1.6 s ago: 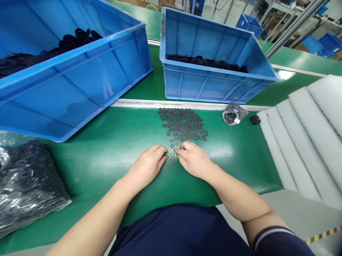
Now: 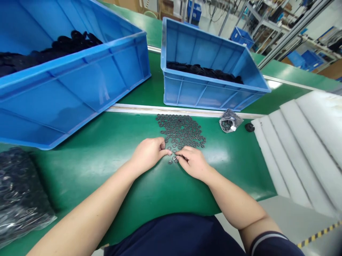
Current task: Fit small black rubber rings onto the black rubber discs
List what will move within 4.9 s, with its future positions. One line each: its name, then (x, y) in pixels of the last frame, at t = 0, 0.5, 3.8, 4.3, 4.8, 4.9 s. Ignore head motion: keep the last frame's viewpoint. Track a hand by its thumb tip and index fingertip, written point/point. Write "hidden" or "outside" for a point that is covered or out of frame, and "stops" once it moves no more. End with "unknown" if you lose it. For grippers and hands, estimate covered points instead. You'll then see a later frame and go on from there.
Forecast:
handful of black rubber discs: hidden hidden (195, 79) (191, 77) (192, 72) (193, 68)
left hand: (171, 151)/(162, 152) (185, 164)/(177, 136) unknown
right hand: (178, 157)/(174, 157) (201, 133)/(204, 126) (191, 89)/(191, 79) (187, 88)/(183, 77) (186, 81)/(181, 74) (188, 77)/(184, 67)

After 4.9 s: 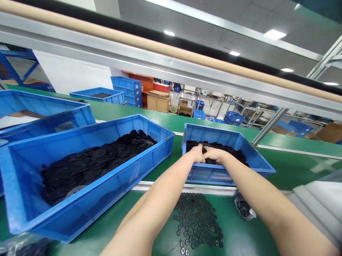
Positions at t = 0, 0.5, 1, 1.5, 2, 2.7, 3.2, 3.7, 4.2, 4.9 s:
handful of black rubber discs: (204, 152) (180, 163) (131, 233) (136, 228) (135, 236) stops
small black rod tool: hidden hidden hidden hidden (228, 237) (229, 242) outside outside outside outside
left hand: (204, 164)/(203, 149) (179, 176)/(181, 154) (130, 242)/(129, 217) (125, 240)/(125, 220) outside outside outside outside (177, 253)/(174, 247) (168, 237)/(166, 229)
right hand: (201, 160)/(197, 151) (183, 175)/(180, 155) (132, 244)/(138, 221) (170, 252)/(170, 234) (223, 240)/(223, 234) (226, 245)/(225, 246) outside outside outside outside

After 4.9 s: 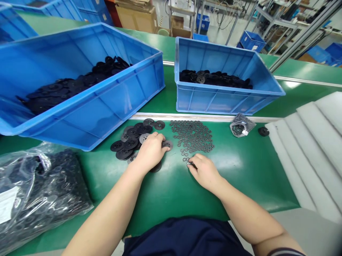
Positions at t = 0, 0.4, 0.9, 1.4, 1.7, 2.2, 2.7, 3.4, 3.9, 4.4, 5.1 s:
small black rod tool: (192, 164) (191, 166) (190, 169) (194, 162) (193, 161) (188, 170) (189, 169) (187, 164) (187, 163) (188, 169) (188, 169)
black rubber disc: (156, 166) (179, 163) (181, 163) hidden hidden hidden hidden hidden hidden hidden hidden
black rubber disc: hidden (151, 166) (151, 166) (151, 166) (155, 165) (175, 164) (171, 164) hidden hidden hidden hidden
black rubber disc: hidden hidden (152, 154) (152, 154) (152, 154) (152, 154) (152, 154) (159, 161) (163, 165) (170, 167) (162, 164)
left hand: (168, 147)/(166, 143) (181, 161)/(181, 163) (184, 166)/(181, 167) (146, 151)/(146, 150) (158, 170)/(152, 165) (179, 165)/(179, 171) (177, 164)/(176, 171) (170, 165)/(170, 160) (168, 167)/(162, 163) (182, 167)/(181, 168) (175, 163)/(174, 164)
right hand: (190, 165)/(189, 164) (187, 166)/(184, 164) (184, 167)/(180, 165) (189, 162)/(188, 160) (189, 160)/(187, 160) (183, 171)/(180, 169) (184, 169)/(179, 165) (185, 164)/(182, 161) (185, 163)/(183, 163) (184, 169)/(179, 167) (182, 170)/(179, 165)

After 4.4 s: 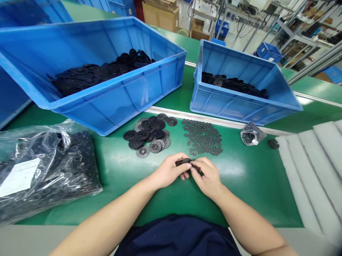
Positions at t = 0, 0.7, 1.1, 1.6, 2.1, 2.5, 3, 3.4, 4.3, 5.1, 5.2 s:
small black rod tool: (198, 169) (197, 169) (198, 161) (200, 163) (197, 171) (197, 172) (198, 167) (201, 163) (195, 158) (197, 161) (196, 161)
black rubber disc: (185, 163) (179, 159) hidden hidden hidden hidden hidden hidden hidden hidden hidden
black rubber disc: (156, 146) (156, 146) (156, 146) (178, 157) (185, 165) (183, 168) (182, 164) (179, 160) hidden hidden hidden
black rubber disc: hidden hidden hidden hidden hidden hidden hidden hidden (157, 135) (189, 156) (189, 157)
left hand: (194, 166)/(190, 166) (186, 161)/(184, 162) (157, 148)/(155, 144) (185, 156)/(179, 157) (193, 165)/(192, 162) (193, 167)/(192, 167) (191, 163)/(189, 161) (186, 157)/(186, 157) (157, 138)/(157, 131) (189, 154)/(188, 161) (189, 155)/(188, 162)
right hand: (193, 168)/(189, 165) (191, 169)/(189, 163) (195, 160)/(193, 155) (196, 162)/(193, 159) (193, 168)/(188, 167) (191, 170)/(188, 168) (193, 167)/(192, 165) (195, 162)/(193, 159) (192, 159)/(191, 155) stops

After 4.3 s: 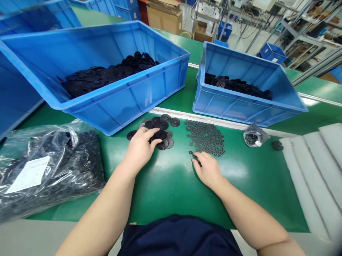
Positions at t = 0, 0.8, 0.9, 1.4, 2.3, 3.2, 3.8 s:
small black rod tool: (197, 159) (199, 161) (198, 161) (199, 165) (191, 158) (191, 159) (197, 160)
black rubber disc: (159, 135) (191, 156) (191, 157) (190, 158) (62, 60) hidden hidden
black rubber disc: hidden hidden hidden hidden hidden (144, 139) (187, 158)
left hand: (160, 138)/(160, 131) (191, 155)/(190, 162) (192, 156)/(190, 162) (195, 161)/(189, 162) (86, 66)/(81, 67) (149, 140)/(142, 140) (189, 155)/(194, 155)

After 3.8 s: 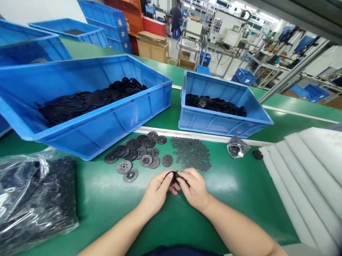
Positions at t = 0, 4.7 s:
right hand: (180, 180)/(175, 175) (171, 185)/(173, 176)

